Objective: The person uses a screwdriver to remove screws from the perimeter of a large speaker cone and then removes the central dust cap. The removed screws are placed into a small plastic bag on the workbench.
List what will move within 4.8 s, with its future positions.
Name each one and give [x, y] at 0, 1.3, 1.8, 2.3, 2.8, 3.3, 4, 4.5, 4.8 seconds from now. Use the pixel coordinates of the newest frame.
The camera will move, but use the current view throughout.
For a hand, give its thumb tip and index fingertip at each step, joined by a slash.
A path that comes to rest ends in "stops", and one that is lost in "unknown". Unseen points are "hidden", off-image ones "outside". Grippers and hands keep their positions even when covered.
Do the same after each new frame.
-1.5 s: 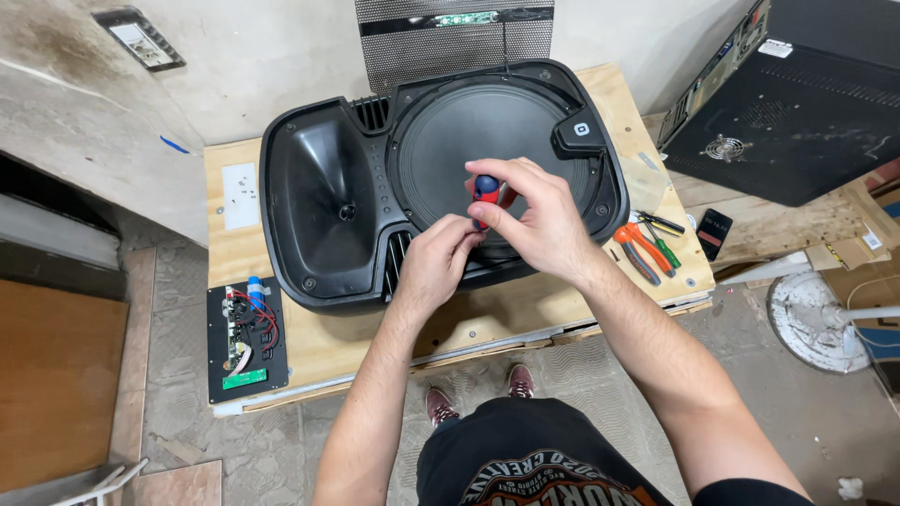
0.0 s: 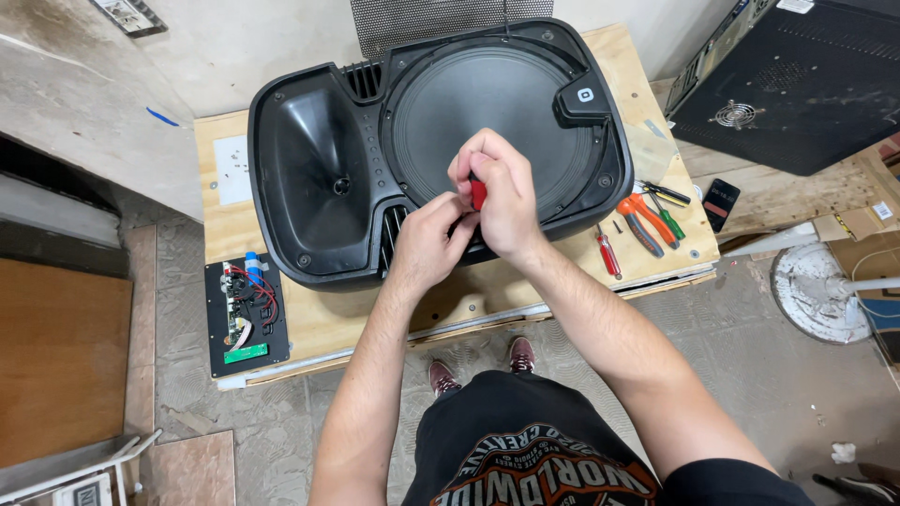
red and blue screwdriver: [478, 193] [471, 182] [465, 182] [467, 176] [478, 170] [482, 190] [477, 189] [479, 165] [473, 170]
right hand: [474, 150]/[461, 174] [487, 150]/[468, 145] [467, 168]/[462, 135] [470, 162]/[462, 138] [458, 161]/[456, 134] [483, 140]/[469, 180] [478, 124]/[452, 139] [458, 139]/[443, 139] [437, 137]/[427, 149]

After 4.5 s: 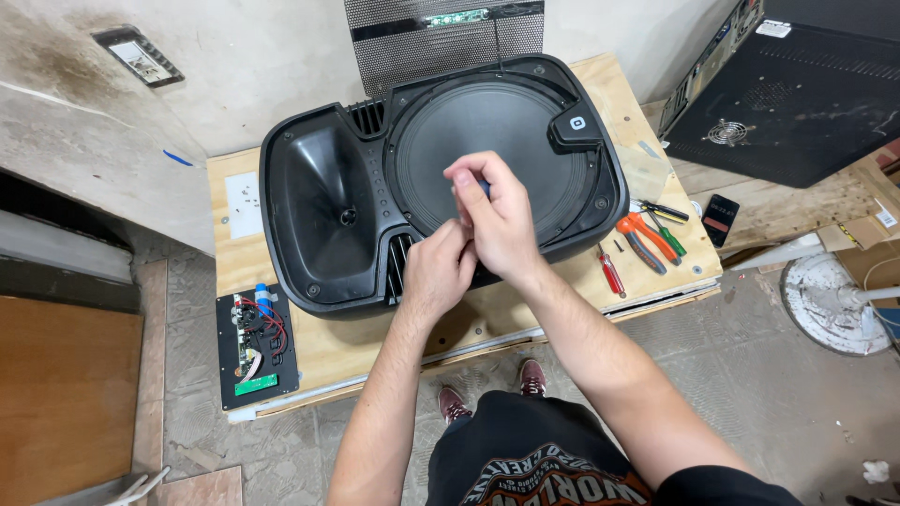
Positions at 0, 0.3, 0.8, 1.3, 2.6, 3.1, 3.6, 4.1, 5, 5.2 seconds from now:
red and blue screwdriver: [482, 194] [477, 198] [476, 193] hidden [481, 211] [483, 210] [481, 208] [484, 211] stops
right hand: [462, 170]/[447, 170] [442, 169]/[433, 180] [449, 166]/[439, 168] [450, 190]/[439, 215] [465, 201]/[492, 190] [474, 198]/[497, 183] [461, 201]/[507, 185] [461, 203]/[507, 182] [486, 217]/[484, 204] [462, 204]/[495, 188]

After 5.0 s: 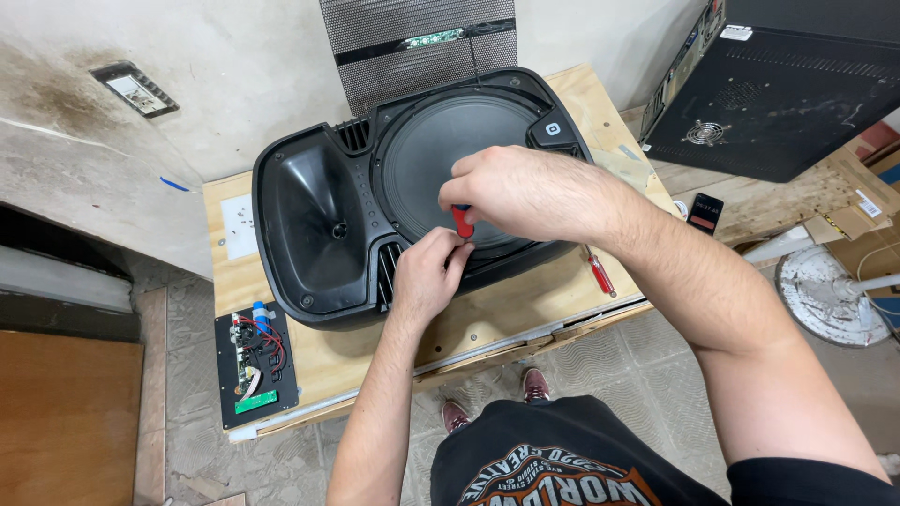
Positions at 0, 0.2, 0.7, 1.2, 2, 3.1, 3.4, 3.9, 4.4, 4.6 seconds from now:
red and blue screwdriver: [463, 221] [464, 221] [463, 219] [465, 223] [454, 206] [456, 208] [466, 210] [471, 211] [552, 166] [580, 162]
left hand: [471, 245]/[464, 247] [470, 243]/[464, 246] [470, 243]/[463, 244] [471, 246]/[466, 246] [477, 230]/[448, 225] [472, 227]/[456, 217] [470, 231]/[468, 204] [465, 260]/[467, 250] [470, 233]/[472, 226] [504, 220]/[510, 213]
right hand: [466, 222]/[464, 210] [443, 211]/[474, 194] [436, 209]/[484, 185] [443, 217]/[480, 199] [443, 228]/[466, 195] [447, 223]/[439, 191] [475, 198]/[448, 191] [477, 213]/[451, 192] [554, 167]/[547, 132] [578, 161]/[572, 125]

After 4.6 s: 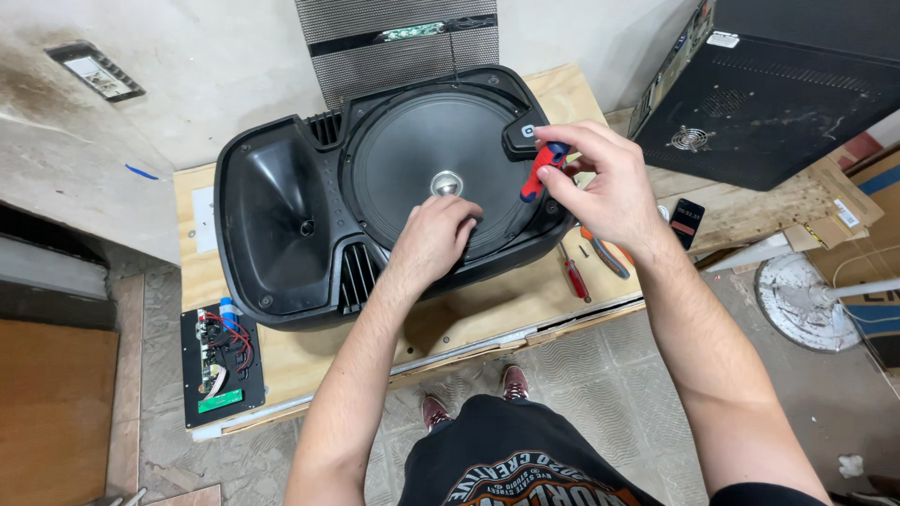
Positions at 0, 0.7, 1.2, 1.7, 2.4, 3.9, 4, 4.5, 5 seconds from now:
red and blue screwdriver: [543, 169] [569, 104] [562, 100] [564, 118] [555, 93] [575, 104] [576, 103] [584, 101] [572, 98]
left hand: [472, 222]/[478, 216] [561, 134]/[563, 114] [554, 132]/[559, 123] [552, 138]/[547, 148] [550, 149]/[545, 144] [540, 147]/[533, 138] [532, 154]/[525, 140] [523, 156]/[523, 147] [521, 158]/[524, 150]
right hand: [542, 168]/[536, 130] [570, 101]/[561, 66] [558, 97]/[548, 70] [555, 94]/[541, 96] [535, 93]/[561, 74] [566, 93]/[556, 107] [553, 94]/[539, 103] [579, 77]/[567, 96] [566, 65]/[561, 99]

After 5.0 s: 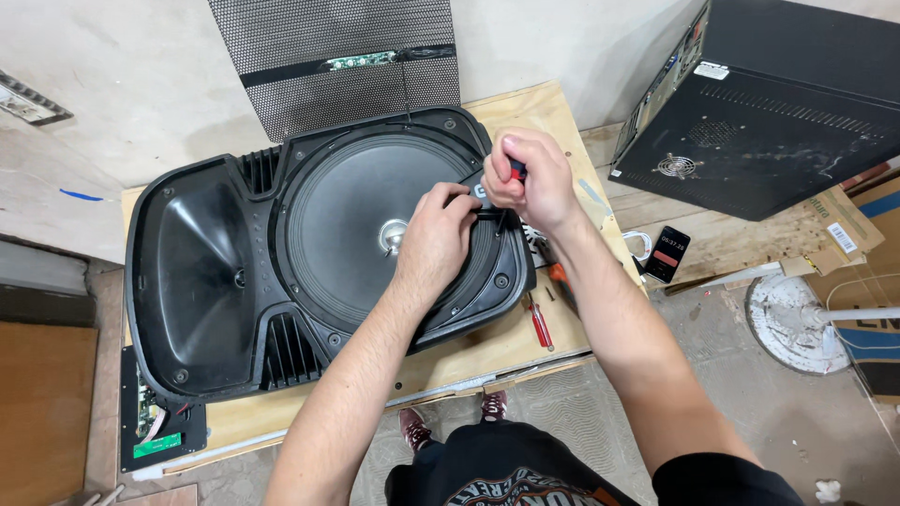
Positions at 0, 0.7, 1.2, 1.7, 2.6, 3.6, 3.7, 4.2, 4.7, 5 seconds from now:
red and blue screwdriver: [515, 173] [516, 179] [515, 171] [513, 181] [506, 189] hidden hidden [485, 189] [510, 191] [502, 195]
left hand: [472, 216]/[475, 208] [470, 214]/[476, 207] [469, 214]/[475, 207] [468, 214]/[474, 206] [476, 212]/[478, 204] [510, 217]/[491, 201] [499, 222]/[502, 219] [521, 204]/[499, 191] [508, 205]/[508, 193] [518, 211]/[487, 195]
right hand: [507, 137]/[502, 172] [509, 154]/[497, 159] [514, 135]/[502, 167] [524, 141]/[502, 158] [504, 147]/[497, 164] [489, 210]/[494, 193] [504, 217]/[500, 207] [464, 225]/[502, 184] [520, 191]/[503, 185] [501, 197]/[514, 182]

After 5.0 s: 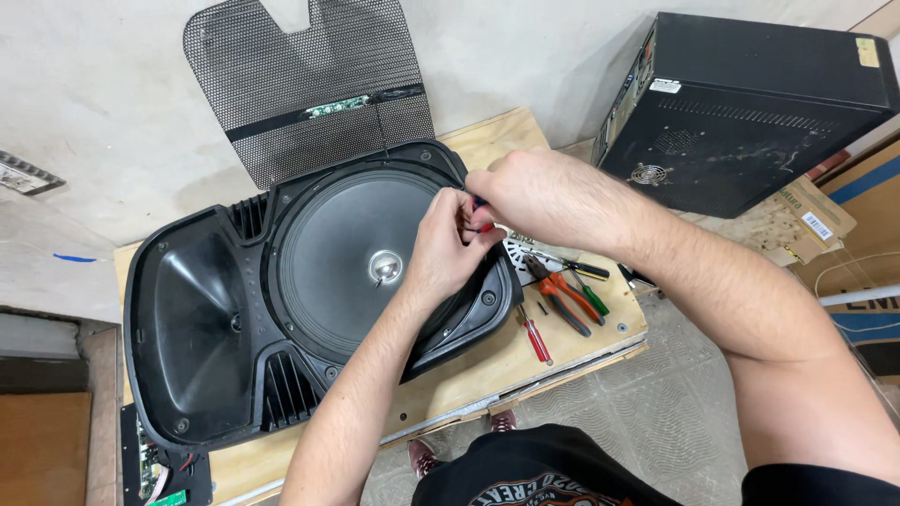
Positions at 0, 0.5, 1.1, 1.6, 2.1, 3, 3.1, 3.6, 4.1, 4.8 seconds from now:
red and blue screwdriver: [481, 215] [480, 208] [476, 214] [481, 218] [477, 208] [474, 205] [479, 207] [488, 211] [486, 213] [490, 199]
left hand: [499, 229]/[468, 216] [499, 221]/[473, 210] [490, 224]/[470, 217] [486, 228]/[482, 226] [488, 229]/[481, 223] [487, 232]/[476, 205] [484, 225]/[480, 214] [470, 254]/[472, 237] [480, 247]/[473, 241] [446, 244]/[448, 234]

